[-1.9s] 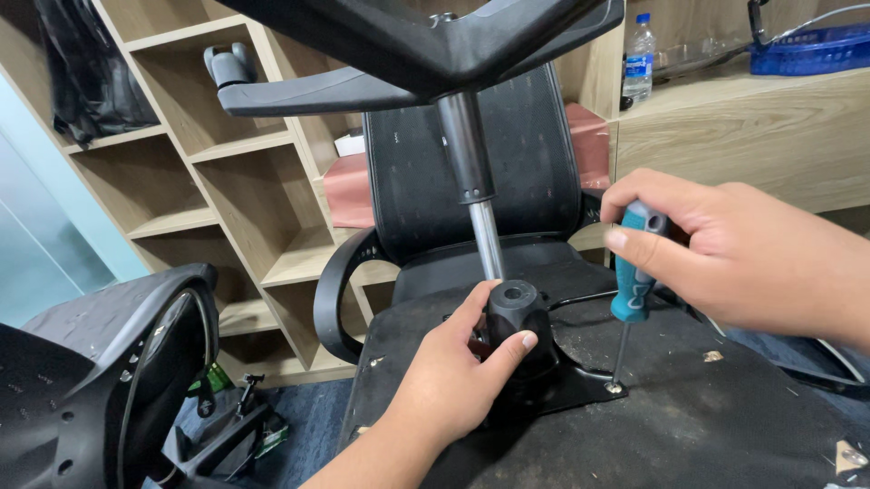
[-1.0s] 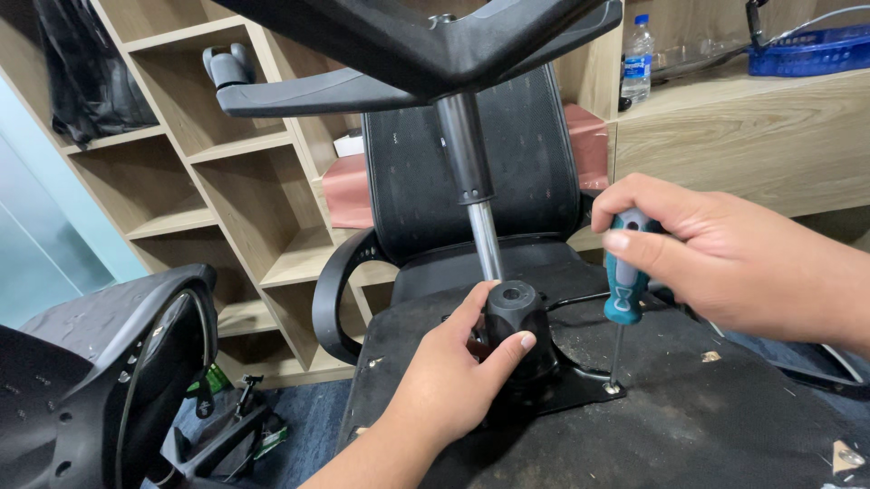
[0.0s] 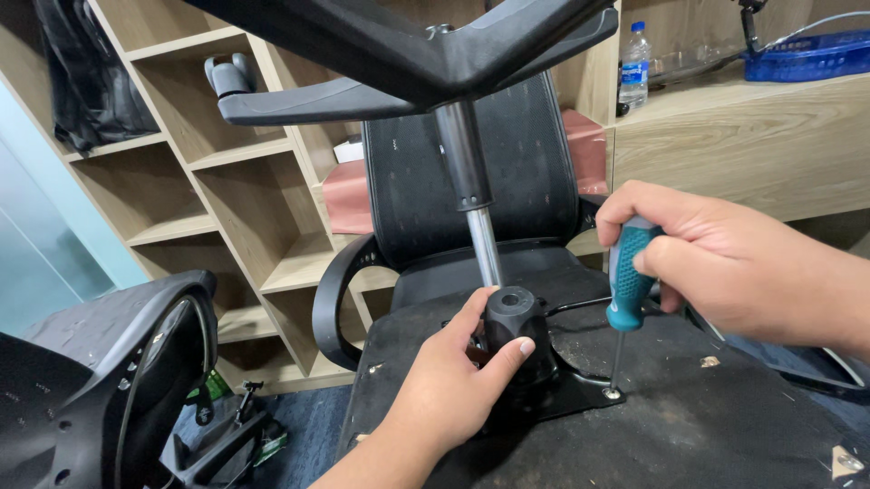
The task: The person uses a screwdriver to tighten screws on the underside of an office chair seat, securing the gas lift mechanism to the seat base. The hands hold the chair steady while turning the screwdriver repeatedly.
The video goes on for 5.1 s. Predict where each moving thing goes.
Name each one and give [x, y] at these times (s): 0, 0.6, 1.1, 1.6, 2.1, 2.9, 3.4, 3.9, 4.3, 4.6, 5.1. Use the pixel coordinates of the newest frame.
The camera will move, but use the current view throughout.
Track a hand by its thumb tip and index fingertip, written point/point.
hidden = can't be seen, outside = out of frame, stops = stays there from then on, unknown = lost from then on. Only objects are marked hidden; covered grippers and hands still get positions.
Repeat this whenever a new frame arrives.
teal and grey screwdriver: [627, 300] [652, 299] [649, 291] [622, 292] [619, 297] [649, 300] [638, 289] [629, 293] [649, 304] [651, 303] [642, 292]
right hand: [642, 260]/[614, 250] [633, 199]/[636, 252] [617, 218]/[660, 236] [598, 235]/[596, 201] [629, 236]/[591, 232] [640, 196]/[625, 249] [624, 234]/[640, 225] [644, 241]/[615, 228] [653, 181]/[689, 259] [635, 199]/[637, 250] [622, 230]/[649, 246]

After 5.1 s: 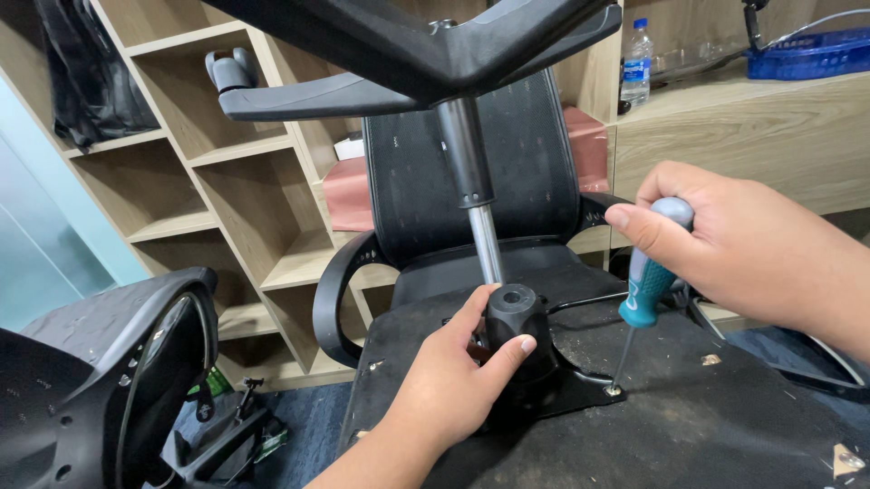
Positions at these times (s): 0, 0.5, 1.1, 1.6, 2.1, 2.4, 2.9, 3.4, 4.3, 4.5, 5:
teal and grey screwdriver: [646, 289] [633, 291] [658, 303] [639, 285] [630, 287] [631, 289] [630, 290] [638, 301] [655, 291] [653, 291] [641, 290]
right hand: [626, 228]/[652, 244] [632, 240]/[617, 214] [657, 186]/[686, 260] [633, 226]/[649, 240] [626, 243]/[627, 205] [604, 256]/[619, 210] [614, 255]/[608, 206] [658, 245]/[649, 268] [640, 211]/[665, 225] [644, 220]/[669, 206] [638, 224]/[636, 213]

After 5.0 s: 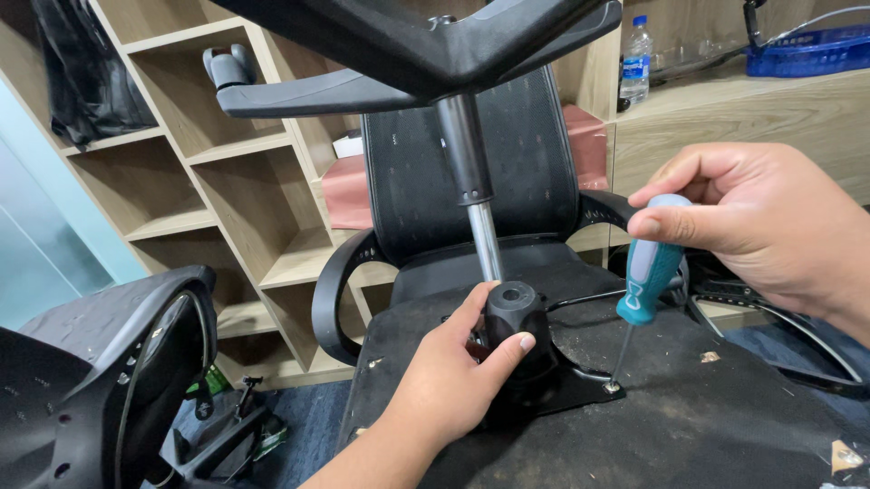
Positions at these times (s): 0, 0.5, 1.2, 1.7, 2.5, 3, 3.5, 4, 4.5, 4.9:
teal and grey screwdriver: [643, 288] [625, 292] [639, 295] [645, 286] [633, 285] [632, 289] [639, 290] [636, 289] [659, 299] [646, 291]
right hand: [640, 222]/[638, 210] [631, 228]/[613, 219] [654, 201]/[636, 239] [653, 221]/[620, 207] [612, 245]/[617, 211] [607, 239]/[619, 225] [625, 251]/[634, 232] [654, 245]/[632, 231] [662, 178]/[703, 261] [621, 228]/[628, 242]

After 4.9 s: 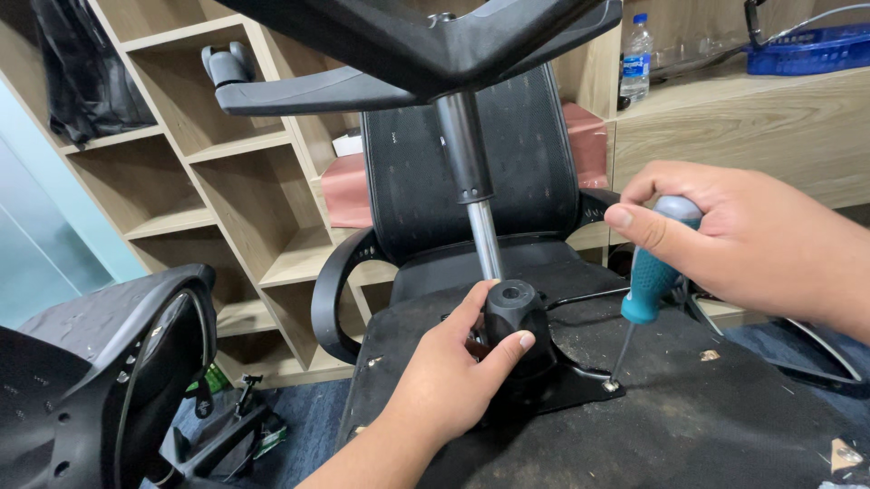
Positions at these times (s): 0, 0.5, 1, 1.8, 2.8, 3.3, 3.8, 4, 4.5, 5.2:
teal and grey screwdriver: [646, 288] [637, 282] [649, 290] [637, 281] [657, 292] [641, 288] [638, 285] [629, 286] [627, 286] [588, 287]
left hand: [528, 340]/[508, 287] [527, 343]/[507, 288] [527, 343]/[505, 289] [526, 342]/[508, 290] [528, 340]/[505, 286] [523, 346]/[500, 291] [524, 347]/[506, 287] [525, 346]/[507, 290] [531, 275]/[502, 215] [568, 234]/[601, 183]
right hand: [620, 225]/[627, 239] [620, 237]/[634, 209] [660, 232]/[653, 243] [618, 243]/[643, 213] [660, 160]/[703, 238] [630, 210]/[646, 244] [618, 231]/[636, 208] [634, 251]/[624, 216] [625, 236]/[624, 220] [642, 363]/[608, 339]

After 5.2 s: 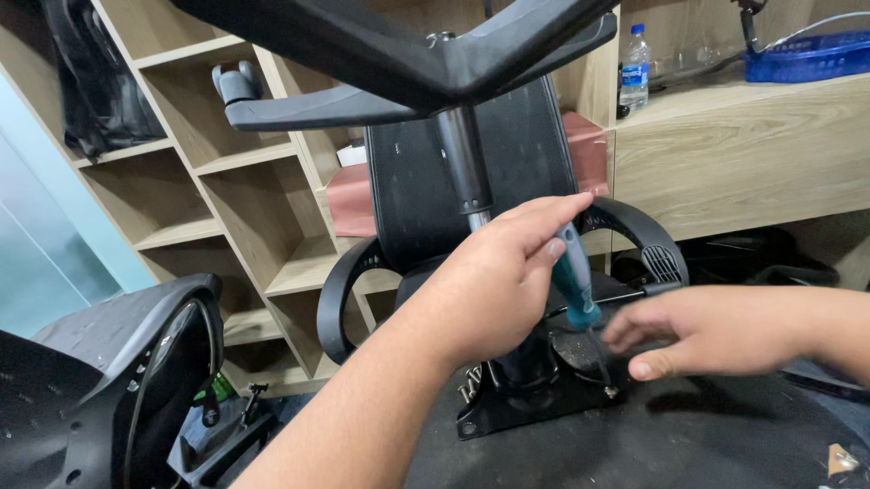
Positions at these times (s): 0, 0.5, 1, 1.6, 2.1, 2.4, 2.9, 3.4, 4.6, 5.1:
teal and grey screwdriver: [579, 296] [580, 303] [576, 300] [579, 302] [589, 301] [567, 303] [575, 304] [591, 303] [631, 292] [636, 295]
left hand: [559, 244]/[591, 194] [602, 258]/[586, 218] [570, 249]/[575, 203] [585, 254]/[588, 204] [590, 245]/[596, 188] [587, 244]/[553, 198] [608, 255]/[582, 195] [616, 259]/[601, 182] [560, 332]/[544, 270] [539, 340]/[515, 287]
right hand: [636, 370]/[603, 346] [644, 364]/[621, 357] [640, 359]/[622, 357] [635, 356]/[620, 359] [631, 358]/[617, 355] [632, 360]/[616, 355] [632, 359]/[617, 356] [618, 348]/[603, 346] [633, 235]/[623, 210] [632, 252]/[632, 232]

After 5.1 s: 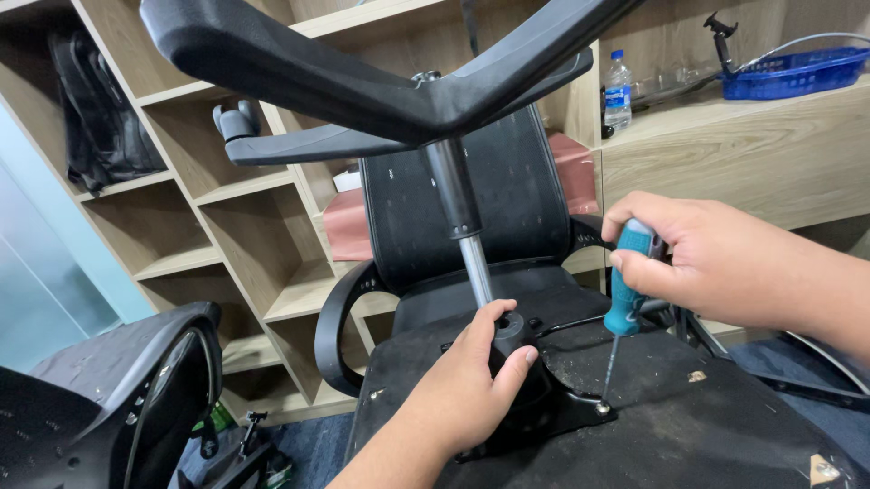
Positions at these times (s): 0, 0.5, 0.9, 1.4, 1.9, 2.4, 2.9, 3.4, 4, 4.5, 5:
right hand: [616, 266]/[616, 247] [603, 262]/[607, 264] [612, 275]/[610, 265] [631, 266]/[583, 244] [582, 257]/[597, 238] [610, 271]/[593, 255] [580, 260]/[597, 264] [609, 276]/[592, 261] [590, 260]/[597, 244] [623, 268]/[607, 248] [601, 245]/[599, 254]

